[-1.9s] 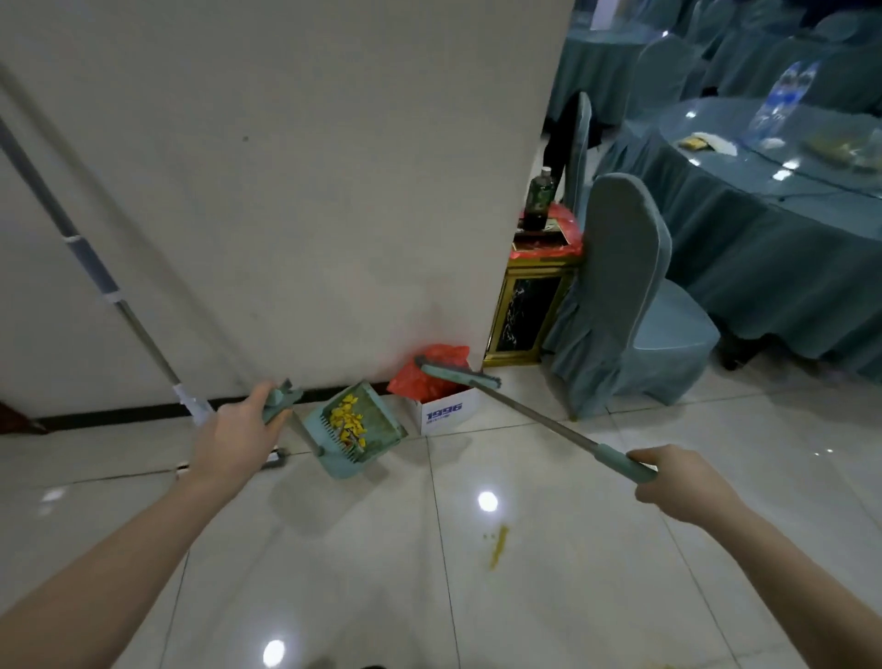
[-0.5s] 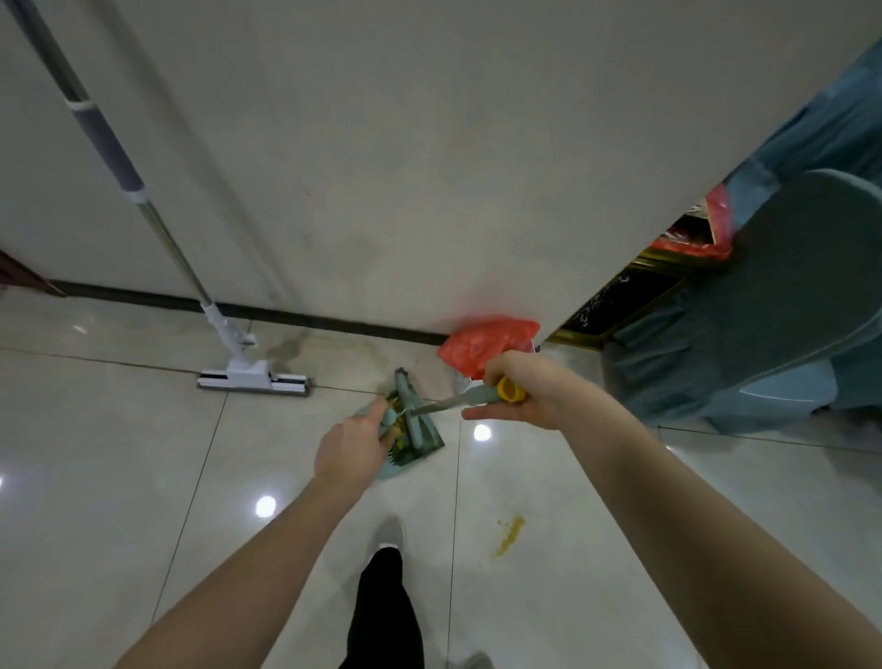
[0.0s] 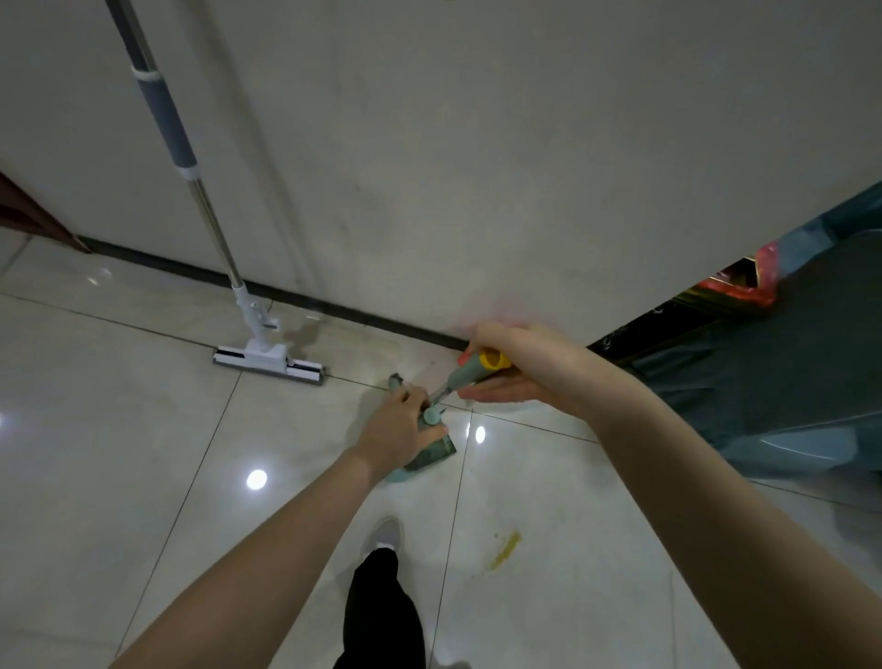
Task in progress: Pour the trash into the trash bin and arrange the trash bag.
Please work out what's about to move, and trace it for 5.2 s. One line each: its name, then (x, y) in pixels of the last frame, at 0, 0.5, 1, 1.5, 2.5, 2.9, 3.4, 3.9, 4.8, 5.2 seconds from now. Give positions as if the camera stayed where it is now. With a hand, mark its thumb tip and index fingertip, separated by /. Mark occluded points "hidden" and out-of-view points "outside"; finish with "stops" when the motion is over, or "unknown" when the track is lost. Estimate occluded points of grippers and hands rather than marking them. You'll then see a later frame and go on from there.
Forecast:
green broom with yellow-tipped handle: (444, 392) (445, 389) (449, 381) (438, 382) (257, 461) stops
green long-handled dustpan: (422, 452) (425, 447) (427, 447) (425, 435) (410, 436) stops
red plastic trash bag: (466, 359) (466, 359) (466, 359) (466, 359) (466, 359) (500, 359) (495, 360) (505, 371) stops
left hand: (445, 428)/(428, 406) (435, 417)/(440, 374) (444, 409)/(446, 387) (437, 410)/(425, 395) (568, 382)/(555, 370) (512, 360)/(506, 346) (521, 382)/(517, 379) (501, 390)/(492, 386) (488, 394)/(478, 366) (472, 393)/(471, 383)
right hand: (462, 347)/(468, 360) (497, 334)/(486, 362) (462, 325)/(465, 360) (522, 317)/(500, 358) (629, 359)/(617, 354) (546, 368)/(541, 344) (547, 370)/(539, 345) (553, 391)/(545, 387) (547, 399)/(551, 357) (545, 404)/(550, 359)

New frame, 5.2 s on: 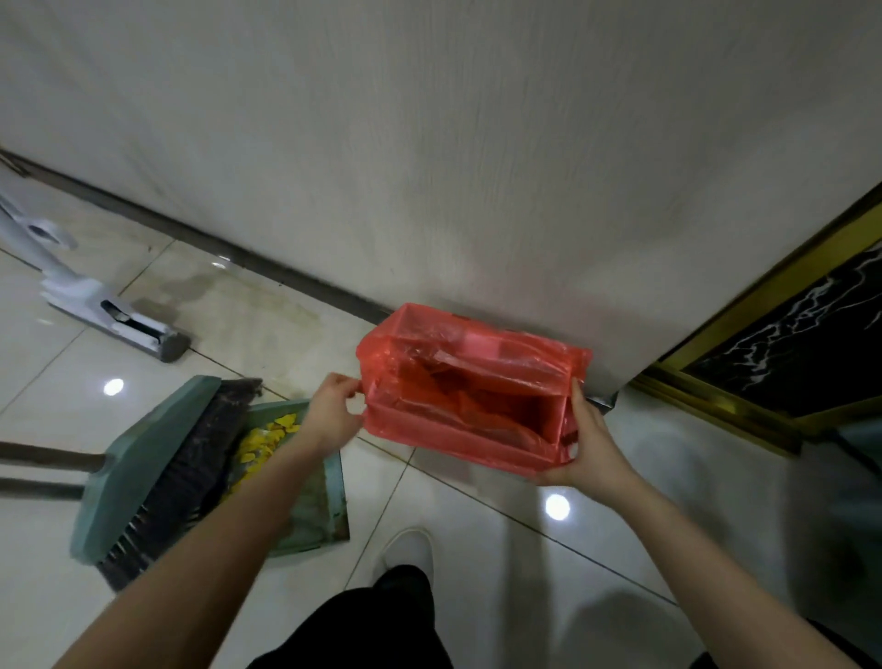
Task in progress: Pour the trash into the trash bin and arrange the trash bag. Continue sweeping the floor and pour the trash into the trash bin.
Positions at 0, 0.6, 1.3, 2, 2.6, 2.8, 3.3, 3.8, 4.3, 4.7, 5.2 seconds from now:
red plastic trash bag: (471, 390) (474, 393) (462, 408) (451, 393) (445, 383) stops
white cardboard box bin: (466, 425) (474, 421) (464, 436) (451, 419) (449, 434) stops
left hand: (360, 416)/(368, 395) (392, 381)/(413, 329) (454, 445)/(444, 352) (406, 444)/(370, 359) (246, 456)/(251, 370) unknown
right hand: (524, 483)/(560, 364) (558, 384)/(556, 334) (523, 440)/(553, 382) (496, 452)/(527, 376) (596, 473)/(628, 405) unknown

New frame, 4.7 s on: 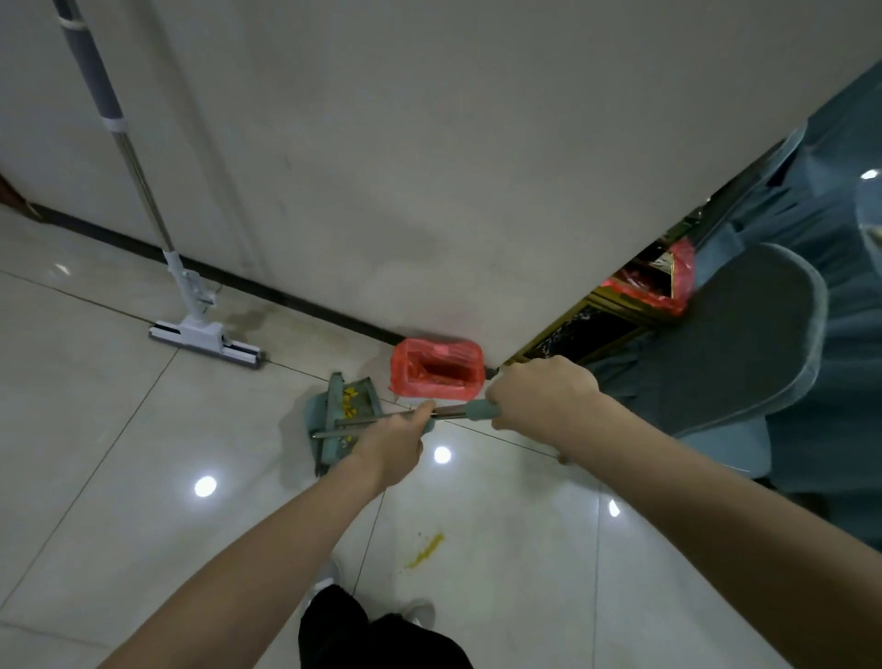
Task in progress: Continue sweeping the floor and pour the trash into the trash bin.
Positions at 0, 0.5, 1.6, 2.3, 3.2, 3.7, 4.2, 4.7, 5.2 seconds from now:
green broom with yellow-tipped handle: (413, 415) (407, 407) (414, 418) (484, 378) (481, 352) (488, 325) (490, 337) (485, 356) (498, 362)
green long-handled dustpan: (342, 421) (336, 412) (487, 510) (454, 530) (652, 462) (644, 432) (673, 410) (664, 381) (633, 381)
pile of yellow scraps: (350, 401) (344, 390) (490, 509) (460, 535) (657, 464) (646, 425) (676, 408) (669, 386) (640, 393)
left hand: (417, 432)/(424, 393) (438, 437)/(452, 395) (480, 543)/(465, 491) (453, 534)/(434, 505) (660, 528)/(636, 481) (653, 478)/(629, 434) (695, 468)/(677, 425) (705, 489)/(693, 441) (698, 553)/(673, 490)
right hand: (491, 416)/(504, 402) (538, 424)/(533, 404) (630, 411)/(621, 401) (678, 455)/(669, 436) (794, 433)/(775, 410) (787, 398)/(771, 375) (785, 392)/(770, 366) (774, 414)/(744, 398) (780, 424)/(752, 411)

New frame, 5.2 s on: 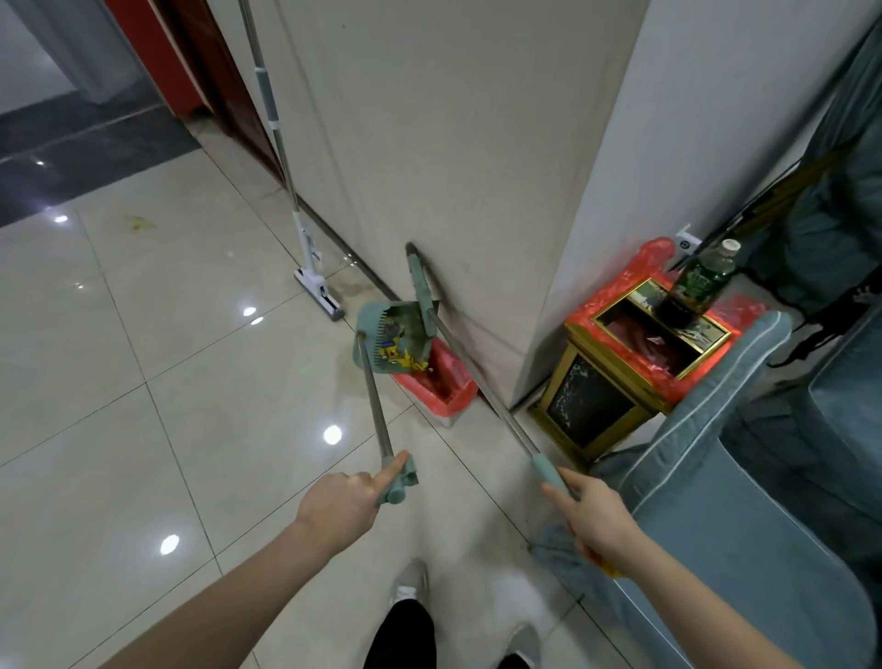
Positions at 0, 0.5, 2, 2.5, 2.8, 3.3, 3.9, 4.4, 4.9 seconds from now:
green broom with yellow-tipped handle: (480, 383) (505, 426) (491, 442) (515, 436) (493, 424) (522, 446) (474, 436) (512, 451) (496, 453)
green long-handled dustpan: (393, 338) (399, 351) (410, 351) (405, 351) (395, 346) (397, 359) (380, 357) (376, 362) (372, 378)
pile of yellow scraps: (401, 357) (409, 375) hidden (414, 383) (406, 381) hidden hidden hidden hidden
left hand: (352, 539)/(388, 475) (382, 461)/(406, 418) (369, 476)/(404, 434) (360, 457)/(401, 424) (354, 464)/(398, 430) (335, 467)/(388, 441) (315, 472)/(374, 443) (308, 472)/(370, 446) (323, 487)/(379, 449)
right hand: (546, 481)/(549, 465) (601, 515)/(595, 500) (582, 526)/(572, 499) (616, 538)/(594, 498) (570, 510)/(560, 471) (617, 544)/(597, 499) (554, 528)/(541, 487) (597, 544)/(578, 500) (575, 536)/(557, 501)

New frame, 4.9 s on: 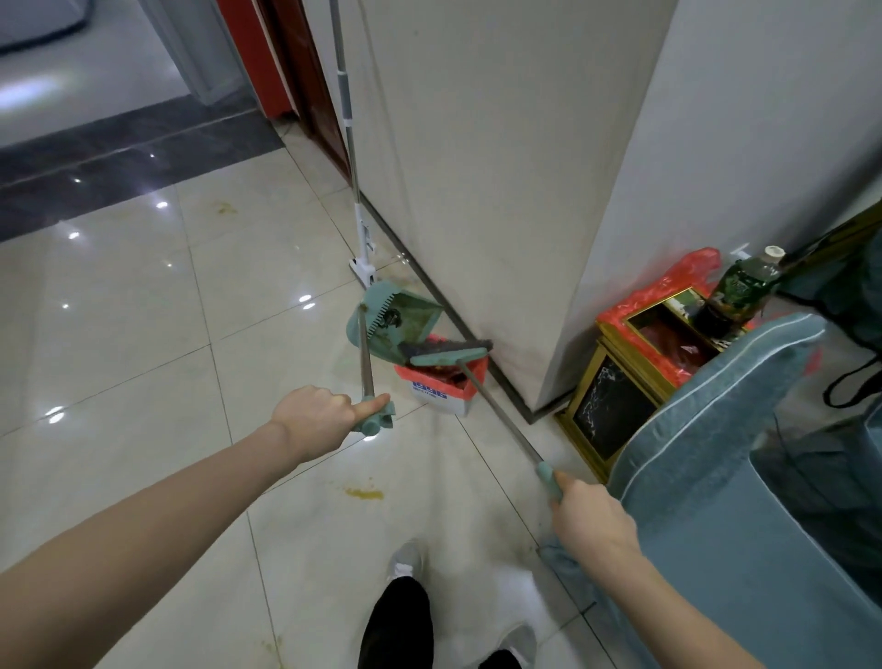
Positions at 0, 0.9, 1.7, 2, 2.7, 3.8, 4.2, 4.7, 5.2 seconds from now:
green broom with yellow-tipped handle: (499, 411) (452, 388) (266, 276) (228, 236) (258, 148) (281, 132) (292, 139) (278, 136) (291, 160)
green long-handled dustpan: (394, 324) (312, 292) (186, 295) (204, 274) (282, 224) (298, 208) (304, 207) (303, 210) (310, 210)
left hand: (339, 410)/(393, 389) (270, 346)/(295, 310) (157, 304)/(167, 275) (177, 275)/(183, 251) (283, 206)/(282, 203) (328, 199)/(338, 193) (332, 200)/(340, 196) (326, 208)/(331, 201) (321, 214)/(334, 211)
right hand: (563, 494)/(552, 464) (502, 456)/(499, 431) (321, 295)/(324, 290) (265, 225)/(262, 228) (251, 101)/(259, 131) (295, 103)/(296, 127) (318, 105)/(307, 127) (293, 89)/(303, 129) (295, 149)/(311, 161)

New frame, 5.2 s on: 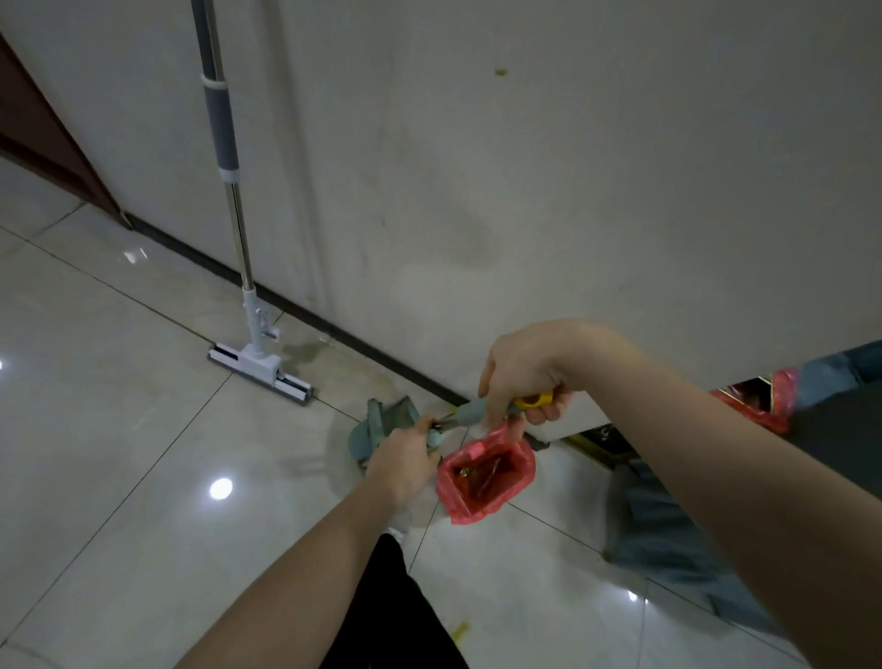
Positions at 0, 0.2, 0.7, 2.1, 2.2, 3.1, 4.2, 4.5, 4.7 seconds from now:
green broom with yellow-tipped handle: (448, 421) (447, 402) (453, 371) (441, 433) (437, 441) (420, 451) (429, 518) (445, 536) (431, 561)
green long-handled dustpan: (383, 430) (377, 420) (383, 390) (361, 372) (358, 374) (328, 396) (340, 469) (314, 513) (285, 535)
left hand: (436, 441)/(435, 416) (428, 425)/(432, 399) (378, 411)/(393, 376) (363, 356)/(379, 333) (364, 352)/(380, 331) (316, 375)/(327, 348) (309, 429)/(315, 396) (281, 475)/(292, 441) (250, 507)/(263, 467)
right hand: (494, 419)/(493, 409) (501, 387)/(495, 385) (564, 363)/(537, 347) (454, 496)/(452, 488) (471, 525)/(467, 511) (451, 521)/(447, 550) (508, 573)/(508, 585) (512, 629)/(508, 617) (475, 656)/outside

